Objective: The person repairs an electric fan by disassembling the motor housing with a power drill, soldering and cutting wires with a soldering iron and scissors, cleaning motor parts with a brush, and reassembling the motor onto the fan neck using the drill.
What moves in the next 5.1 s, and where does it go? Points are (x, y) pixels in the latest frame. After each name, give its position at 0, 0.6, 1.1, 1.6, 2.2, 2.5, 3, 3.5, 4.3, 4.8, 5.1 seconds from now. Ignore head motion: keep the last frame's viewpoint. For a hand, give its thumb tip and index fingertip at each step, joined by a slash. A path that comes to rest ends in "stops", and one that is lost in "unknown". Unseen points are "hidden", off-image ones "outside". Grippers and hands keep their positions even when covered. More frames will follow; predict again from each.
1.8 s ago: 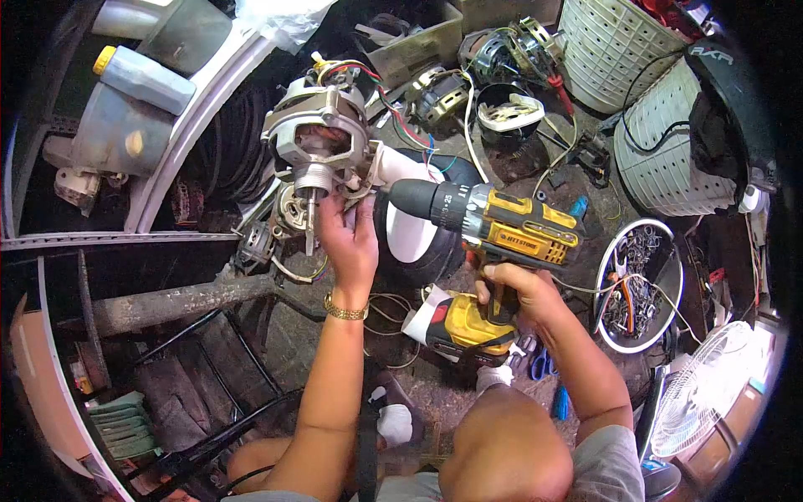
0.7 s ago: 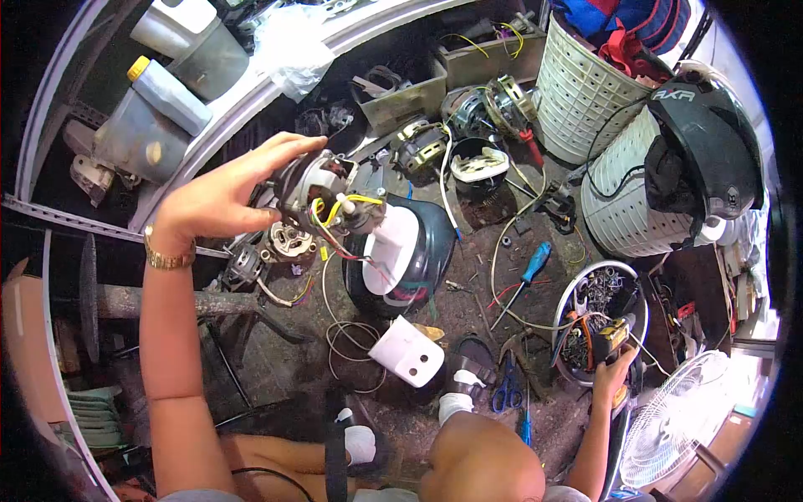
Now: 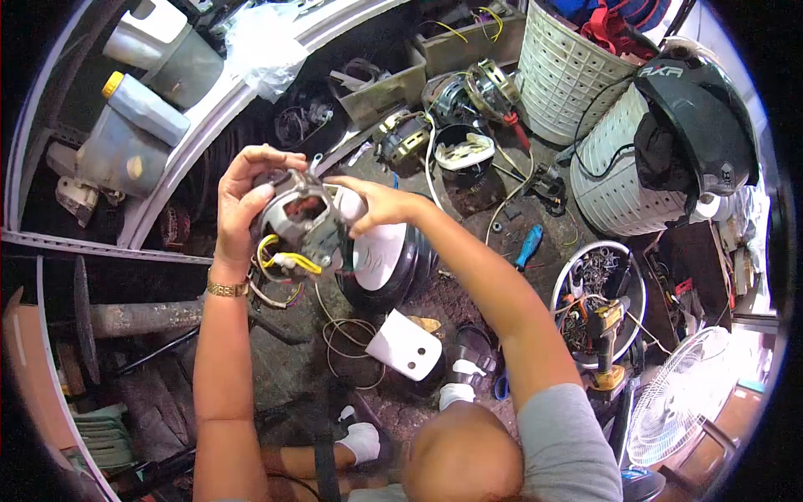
fan motor on white neck and black base: (307, 220) (353, 226) (357, 231) (327, 213) (324, 206) (330, 204) (344, 219) (354, 234) (328, 223) (216, 209) (257, 229)
left hand: (272, 187)/(285, 158) (332, 212)/(344, 193) (352, 273)/(373, 169) (303, 258)/(312, 171) (316, 249)/(303, 164) (326, 248)/(303, 166) (307, 206)/(307, 175) (332, 249)/(346, 237) (351, 249)/(345, 220) (220, 253)/(222, 245) (224, 243)/(236, 230)
right hand: (357, 240)/(333, 192) (374, 265)/(375, 220) (370, 270)/(387, 229) (360, 157)/(351, 139) (379, 172)/(384, 158) (381, 165)/(380, 152) (462, 273)/(460, 252) (482, 371)/(482, 362) (498, 331)/(500, 323) (412, 365)/(409, 316) (415, 307)/(423, 274)

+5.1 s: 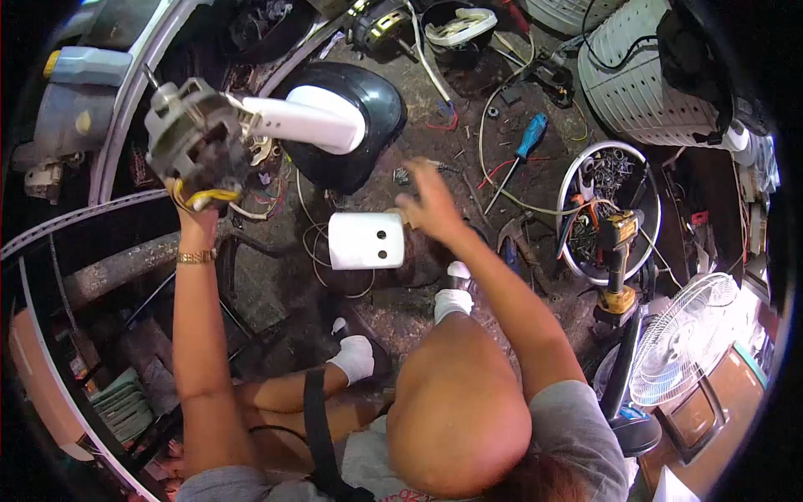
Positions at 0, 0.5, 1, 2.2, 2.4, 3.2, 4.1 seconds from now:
fan motor on white neck and black base: (207, 138) (227, 96) (222, 97) stops
white plastic vented motor cover: (366, 240) (369, 230) (464, 202) (420, 158) (401, 141) (425, 181) (425, 181)
small fan switch with wires: hidden hidden hidden (421, 142) (424, 137) (400, 146) (406, 129)
left hand: (175, 163)/(188, 146) (219, 134)/(210, 118) (246, 158)/(218, 155) (391, 148)/(407, 145) (386, 143)/(404, 141) (388, 139)/(396, 134) (396, 135)/(398, 128)
right hand: (399, 201)/(406, 163) (393, 272)/(375, 206) (472, 249)/(500, 179) (472, 177)/(479, 145) (446, 145)/(432, 136) (424, 112)/(414, 112) (404, 139)/(407, 129)

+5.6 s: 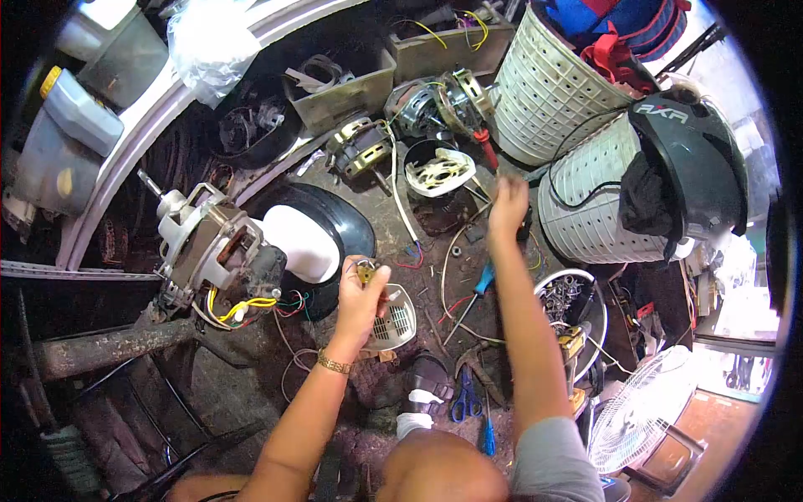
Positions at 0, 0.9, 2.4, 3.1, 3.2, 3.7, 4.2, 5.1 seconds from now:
small fan switch with wires: (366, 271) (381, 290) (402, 287) (403, 289) (403, 289) (401, 291) stops
red-handled soldering iron: (483, 138) (528, 271) (438, 264) (482, 264) (492, 289) (464, 321) (463, 321) (472, 317)
left hand: (385, 266)/(372, 265) (378, 297)/(371, 283) (393, 282)/(397, 272) (400, 286)/(399, 278) (401, 289)/(397, 279) (403, 297)/(393, 283) (406, 299)/(394, 285) (408, 302)/(397, 287)
right hand: (502, 179)/(504, 177) (537, 293)/(541, 274) (421, 292)/(422, 292) (482, 288)/(482, 279) (497, 311)/(504, 291) (481, 342)/(480, 320) (482, 340)/(480, 319) (493, 333)/(488, 314)

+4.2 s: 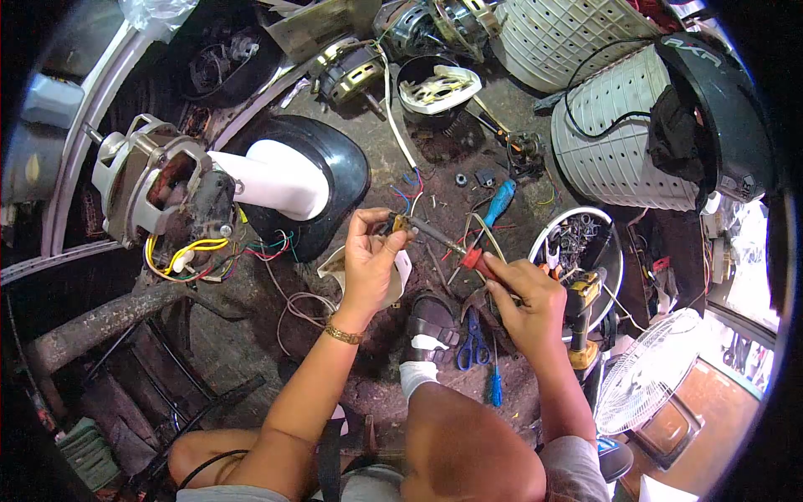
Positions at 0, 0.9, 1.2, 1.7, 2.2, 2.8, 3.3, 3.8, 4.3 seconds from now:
small fan switch with wires: (398, 225) (400, 228) (403, 229) (408, 231) (394, 228) (393, 217) (387, 223) (402, 285) hidden
red-handled soldering iron: (472, 259) (482, 254) (485, 251) (486, 256) (532, 223) (477, 251) (475, 260) (515, 253) (386, 310)
left hand: (402, 232)/(387, 216) (404, 236)/(392, 218) (404, 238)/(397, 220) (411, 241)/(403, 223) (410, 228)/(393, 219) (434, 214)/(386, 206) (415, 215)/(380, 211) (403, 292)/(403, 265) (417, 305)/(401, 274)
right hand: (494, 283)/(492, 257) (507, 275)/(501, 251) (513, 273)/(506, 251) (510, 278)/(506, 254) (530, 247)/(531, 232) (487, 276)/(498, 258) (483, 286)/(493, 268) (503, 292)/(523, 256) (418, 335)/(424, 296)

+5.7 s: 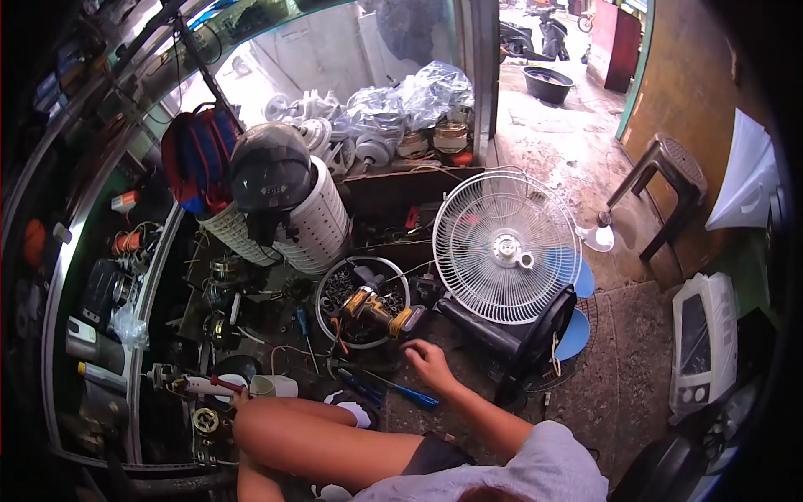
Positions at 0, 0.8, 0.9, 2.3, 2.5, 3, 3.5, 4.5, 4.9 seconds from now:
red-handled soldering iron: (223, 384) (233, 379) (235, 376) (241, 369) (241, 366) (241, 364) (242, 357) (247, 354) (258, 345)
left hand: (250, 391)/(242, 386) (254, 389)/(247, 385) (255, 386)/(250, 382) (261, 380)/(260, 377) (261, 375)/(261, 372) (260, 373)/(260, 369) (259, 365)/(260, 361) (268, 365)/(270, 363) (284, 364)/(276, 358)
right hand: (407, 352)/(403, 349) (413, 166)/(419, 162) (400, 150)/(406, 148) (428, 146)/(425, 146) (424, 145)/(420, 143) (424, 147)/(424, 146) (428, 150)/(428, 144) (387, 164)/(382, 157) (273, 357)/(272, 350)

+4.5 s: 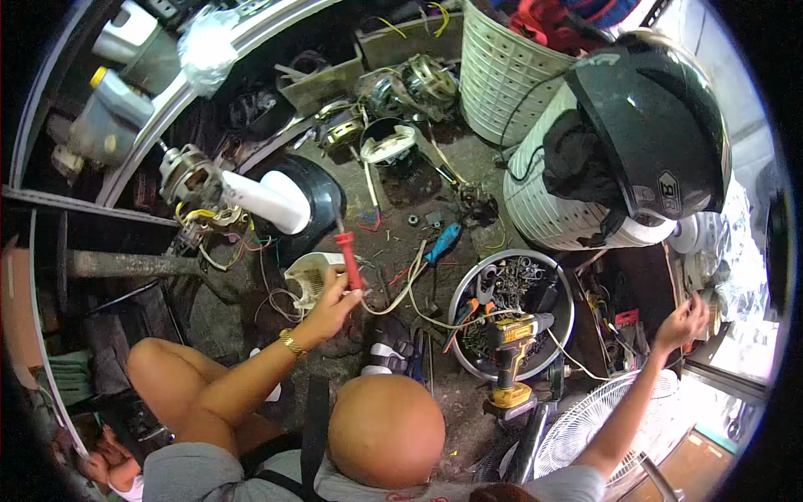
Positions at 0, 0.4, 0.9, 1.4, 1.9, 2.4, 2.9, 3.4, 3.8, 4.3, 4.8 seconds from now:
small fan switch with wires: hidden hidden hidden (370, 291) (370, 291) (370, 291) (370, 291) (370, 291) (379, 301) (360, 297) (341, 271)
red-handled soldering iron: (346, 246) (375, 263) (448, 80) (409, 85) (399, 75) (384, 82) (384, 82) (384, 82) hidden hidden hidden
white metal motor end cap: (388, 143) (388, 143) (388, 143) (388, 143) (388, 143) (395, 145) (362, 156) (329, 178) stops
left hand: (359, 293)/(362, 285) (380, 315)/(377, 294) (391, 279)/(386, 256) (376, 242)/(377, 230) (361, 194)/(361, 188) (376, 138)/(393, 148) (344, 162)/(347, 150) (316, 180)/(313, 180) (310, 292)/(311, 279) (335, 303)/(341, 293) (324, 280)/(333, 281)
right hand: (691, 301)/(697, 290) (376, 295)/(383, 278) (466, 138)/(483, 128) (424, 106)/(433, 96) (413, 96)/(420, 84) (418, 144)/(427, 121) (433, 217)/(440, 199) (353, 288)/(360, 266) (380, 308)/(379, 281) (365, 304)/(370, 287) (354, 280)/(351, 270)

